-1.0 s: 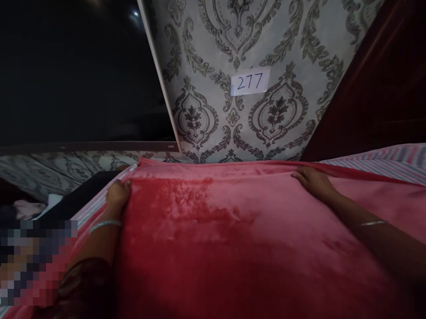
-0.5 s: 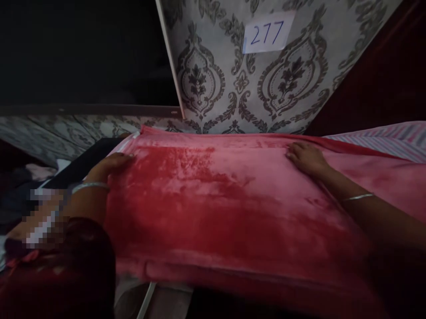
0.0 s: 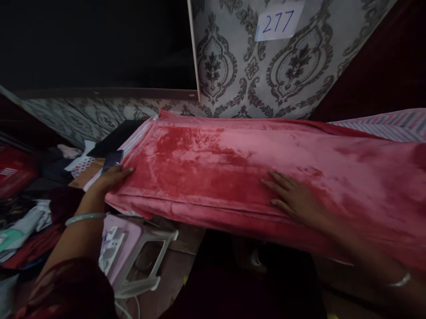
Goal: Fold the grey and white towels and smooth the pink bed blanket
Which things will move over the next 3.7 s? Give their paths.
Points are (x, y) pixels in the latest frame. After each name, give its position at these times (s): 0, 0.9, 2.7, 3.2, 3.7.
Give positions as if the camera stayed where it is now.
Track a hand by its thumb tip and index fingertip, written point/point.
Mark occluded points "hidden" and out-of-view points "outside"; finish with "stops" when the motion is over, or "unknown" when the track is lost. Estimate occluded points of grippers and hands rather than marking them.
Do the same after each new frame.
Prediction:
pink plush blanket: (276, 177) (278, 184) (262, 175) (249, 157) (244, 170)
left hand: (133, 168)/(125, 170) (128, 172)/(126, 176) (170, 134)/(167, 128) unknown
right hand: (271, 199)/(262, 182) (301, 217)/(283, 208) (261, 196)/(258, 177) (263, 194)/(260, 172) (263, 193)/(261, 172)

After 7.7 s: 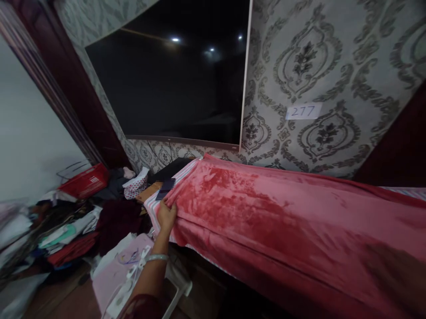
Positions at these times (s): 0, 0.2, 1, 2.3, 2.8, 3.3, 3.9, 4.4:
pink plush blanket: (293, 226) (284, 219) (241, 202) (237, 198) (280, 219) (278, 212) (300, 201) (308, 198)
left hand: (172, 204)/(167, 199) (171, 206)/(165, 200) (172, 210)/(168, 204) (163, 207)/(160, 205) unknown

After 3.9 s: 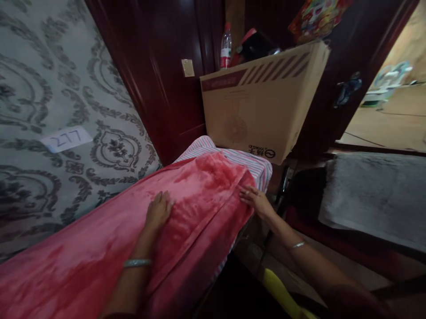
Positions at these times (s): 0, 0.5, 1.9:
pink plush blanket: (130, 239) (139, 224) (148, 229)
left hand: (170, 203)/(168, 195) (154, 199)/(157, 196) (153, 199)/(156, 197)
right hand: (243, 191)/(244, 187) (229, 167)/(226, 160) (270, 179)/(268, 176)

